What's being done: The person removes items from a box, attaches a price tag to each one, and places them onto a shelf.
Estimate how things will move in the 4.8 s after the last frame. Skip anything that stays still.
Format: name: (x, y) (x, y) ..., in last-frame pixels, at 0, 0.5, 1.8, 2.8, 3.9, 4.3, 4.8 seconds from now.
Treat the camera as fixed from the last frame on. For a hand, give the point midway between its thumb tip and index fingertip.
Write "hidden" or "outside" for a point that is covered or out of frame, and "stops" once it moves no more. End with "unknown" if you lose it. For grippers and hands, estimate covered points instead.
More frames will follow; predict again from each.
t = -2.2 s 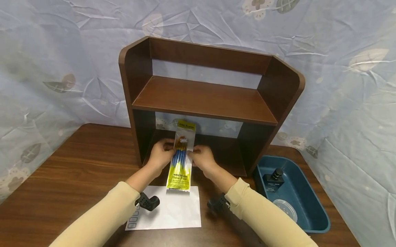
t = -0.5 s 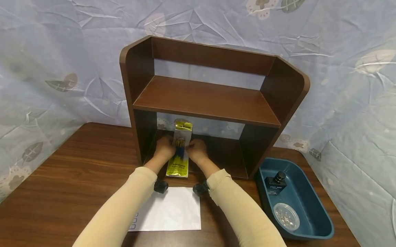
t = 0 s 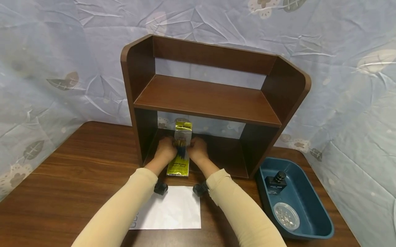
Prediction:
left hand: (174, 145) (176, 144) (215, 166) (256, 189) (269, 199) stops
right hand: (190, 145) (189, 145) (222, 157) (269, 171) (276, 180) stops

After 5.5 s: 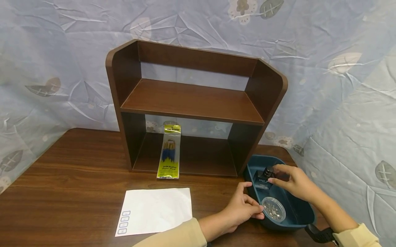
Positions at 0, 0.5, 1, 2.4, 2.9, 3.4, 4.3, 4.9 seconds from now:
black ink bottle: (264, 178) (268, 175) (255, 176) (207, 203) (203, 204) stops
small price tag sticker: (126, 213) (126, 213) (126, 213) (126, 213) (125, 216) (128, 223) (124, 235) (112, 228)
left hand: (257, 195) (255, 194) (240, 193) (161, 189) (150, 196) (146, 196) (138, 202) (139, 197)
right hand: (268, 174) (273, 172) (259, 175) (210, 200) (206, 201) stops

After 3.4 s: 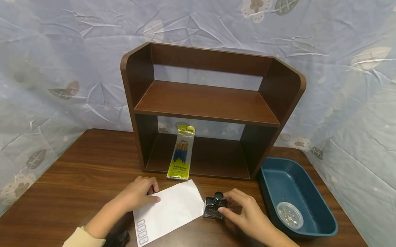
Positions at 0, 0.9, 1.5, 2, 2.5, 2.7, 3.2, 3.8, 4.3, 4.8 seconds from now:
white label sheet: (168, 211) (162, 214) (161, 216) (174, 179) (198, 160) (207, 160) (216, 161) (222, 153) (222, 158) (215, 163)
small price tag sticker: (141, 222) (138, 234) (126, 227) (149, 201) (179, 183) (187, 182) (194, 179) (200, 166) (203, 164) (207, 168)
left hand: (158, 196) (150, 202) (152, 197) (158, 172) (178, 155) (186, 154) (195, 151) (201, 165) (205, 166) (210, 170)
right hand: (218, 205) (217, 206) (218, 204) (229, 185) (223, 174) (222, 171) (227, 170) (233, 164) (232, 168) (229, 171)

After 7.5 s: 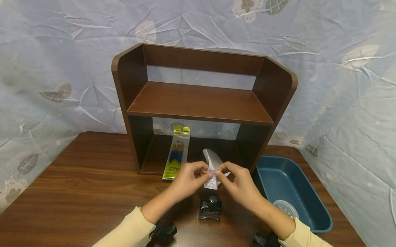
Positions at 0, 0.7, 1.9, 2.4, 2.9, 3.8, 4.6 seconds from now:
white label sheet: (213, 165) (213, 165) (179, 189) (168, 196) (155, 207) (152, 209) (151, 209)
small price tag sticker: (212, 172) (212, 173) (216, 174) (218, 179) (219, 186) (219, 204) (215, 213)
left hand: (211, 175) (209, 176) (157, 191) (138, 205) (121, 215) (124, 199) (167, 195)
right hand: (215, 173) (215, 174) (219, 176) (221, 180) (224, 187) (224, 206) (219, 215)

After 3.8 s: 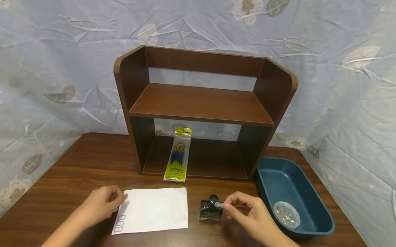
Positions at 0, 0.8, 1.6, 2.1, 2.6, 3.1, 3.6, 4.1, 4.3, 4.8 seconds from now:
small price tag sticker: (220, 204) (216, 213) (212, 220) (211, 222) (211, 221) stops
left hand: (125, 199) (168, 196) (200, 203) (207, 206) (207, 208) (208, 210) stops
right hand: (224, 206) (219, 216) (216, 221) (215, 225) (214, 224) (213, 223) (212, 222) stops

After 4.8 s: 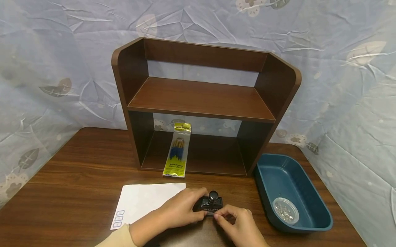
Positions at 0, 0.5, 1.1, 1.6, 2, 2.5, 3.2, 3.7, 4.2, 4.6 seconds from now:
black ink bottle: (211, 204) (211, 204) (211, 204) (212, 204) (211, 204) (211, 204) (211, 202) (215, 188) (219, 170) (220, 158)
small price tag sticker: (210, 213) (210, 214) (211, 213) (211, 213) (210, 213) (212, 213) (211, 210) (215, 197) (218, 178) (218, 164)
left hand: (207, 207) (207, 207) (207, 207) (207, 207) (207, 207) (208, 206) (208, 203) (212, 187) (216, 168) (217, 154)
right hand: (213, 215) (213, 215) (217, 216) (215, 207) (213, 207) (213, 204) (215, 202) (219, 188) (224, 171) (225, 157)

